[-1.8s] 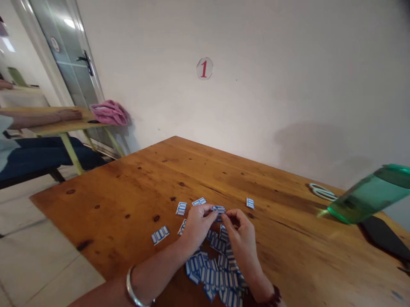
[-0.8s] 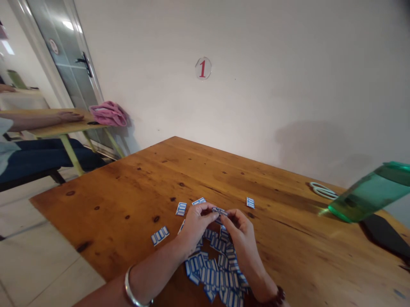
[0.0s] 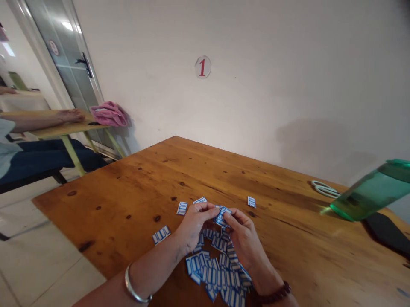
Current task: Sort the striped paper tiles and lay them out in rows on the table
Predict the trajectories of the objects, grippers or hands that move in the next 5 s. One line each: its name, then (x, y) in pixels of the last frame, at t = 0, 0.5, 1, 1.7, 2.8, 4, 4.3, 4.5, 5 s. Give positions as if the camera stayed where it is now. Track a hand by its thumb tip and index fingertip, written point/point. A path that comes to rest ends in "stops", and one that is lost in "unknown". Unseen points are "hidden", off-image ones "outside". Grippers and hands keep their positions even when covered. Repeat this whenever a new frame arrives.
left hand: (224, 210)/(219, 213) (221, 208)/(219, 213) (221, 207)/(222, 215) (222, 212)/(225, 214) (221, 213)/(220, 212) (218, 222)/(222, 203) (216, 236)/(221, 213) stops
right hand: (224, 213)/(222, 217) (224, 213)/(223, 216) (226, 212)/(225, 216) (226, 212)/(223, 213) (221, 216)/(223, 217) (236, 221)/(230, 223) (233, 223)/(227, 222) stops

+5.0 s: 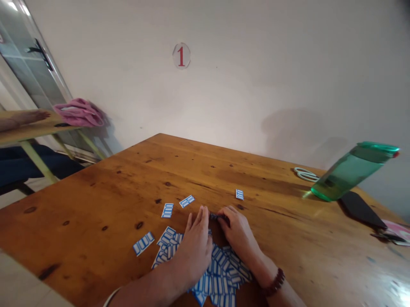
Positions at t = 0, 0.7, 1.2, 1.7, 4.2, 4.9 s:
small stack of blue-striped paper tiles: (213, 217) (214, 216) (214, 216) (217, 211) hidden (250, 197)
left hand: (205, 236)/(208, 210) (208, 240)/(209, 210) (207, 240)/(209, 211) (213, 221)/(213, 210) (204, 207)/(208, 210) (203, 208)/(209, 212)

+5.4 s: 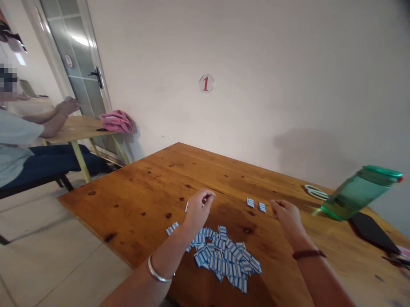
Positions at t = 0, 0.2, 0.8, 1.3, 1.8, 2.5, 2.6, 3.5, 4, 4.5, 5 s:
pile of blue-striped paper tiles: (223, 257) (223, 257) (223, 257) (221, 252) (219, 252) (216, 244) (216, 244) (231, 249) stops
left hand: (213, 197)/(216, 199) (206, 191)/(208, 191) (173, 219)/(177, 219) (211, 276)/(214, 244) (194, 249)/(196, 223) (194, 264)/(203, 246) (190, 250)/(198, 239) (192, 236)/(195, 242) (228, 207)/(227, 206) (234, 211)/(235, 208) (229, 212)/(233, 207)
right hand: (269, 200)/(269, 208) (253, 215)/(250, 220) (237, 225)/(235, 230) (233, 228)/(233, 237) (230, 236)/(228, 245) (232, 253)/(229, 254) (232, 250)/(229, 253) (218, 253)/(209, 252) (242, 215)/(243, 219) (243, 209)/(245, 216) (244, 207)/(244, 211)

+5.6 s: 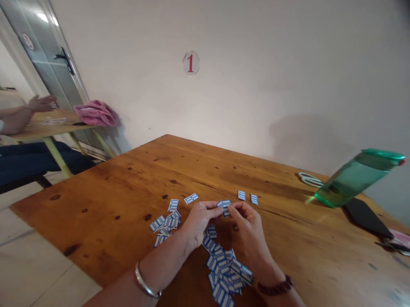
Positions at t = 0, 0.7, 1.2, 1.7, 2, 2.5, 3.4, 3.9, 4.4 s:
small stack of blue-striped paper tiles: (224, 206) (225, 209) (225, 208) (224, 208) (206, 195) (194, 188) (205, 196) (215, 208) (221, 212)
blue-striped paper tile: hidden hidden hidden hidden hidden hidden (216, 216) (223, 213) (223, 215)
left hand: (230, 209)/(229, 207) (228, 210)/(227, 210) (228, 210)/(228, 210) (230, 211)/(228, 211) (209, 195)/(208, 195) (196, 186)/(193, 186) (207, 195)/(206, 195) (217, 208)/(217, 206) (225, 212)/(222, 212)
right hand: (229, 206)/(229, 211) (229, 206)/(229, 213) (228, 207)/(229, 213) (225, 208)/(228, 214) (223, 210)/(222, 212) (216, 227)/(202, 229) (215, 217)/(217, 219) (225, 211)/(226, 217) (226, 210)/(228, 217)

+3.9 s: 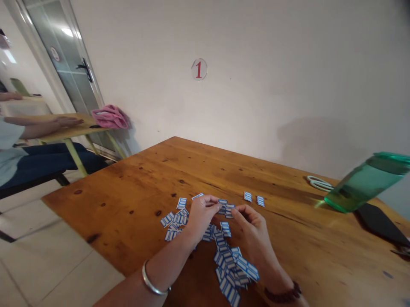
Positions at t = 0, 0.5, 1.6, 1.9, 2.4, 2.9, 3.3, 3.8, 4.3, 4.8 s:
pile of blue-striped paper tiles: (222, 247) (222, 247) (222, 247) (222, 247) (223, 255) (219, 258) (220, 255) (219, 255) (222, 254) (222, 254)
small stack of blue-striped paper tiles: (222, 206) (228, 210) (228, 209) (213, 196) (208, 193) (209, 193) (208, 192) (209, 192) (211, 194) (213, 198)
left hand: (224, 206)/(224, 205) (231, 210)/(229, 210) (232, 211)/(230, 210) (216, 196)/(212, 195) (211, 192)/(206, 192) (211, 192)/(207, 193) (211, 192)/(206, 192) (211, 193)/(206, 192) (212, 193)/(209, 193) (216, 197)/(214, 196)
right hand: (232, 209)/(232, 215) (232, 209)/(235, 215) (231, 209)/(232, 215) (231, 228)/(224, 231) (227, 223)/(217, 219) (215, 231)/(201, 218) (221, 224)/(214, 218) (216, 225)/(216, 227) (217, 233)/(212, 231) (225, 216)/(227, 217)

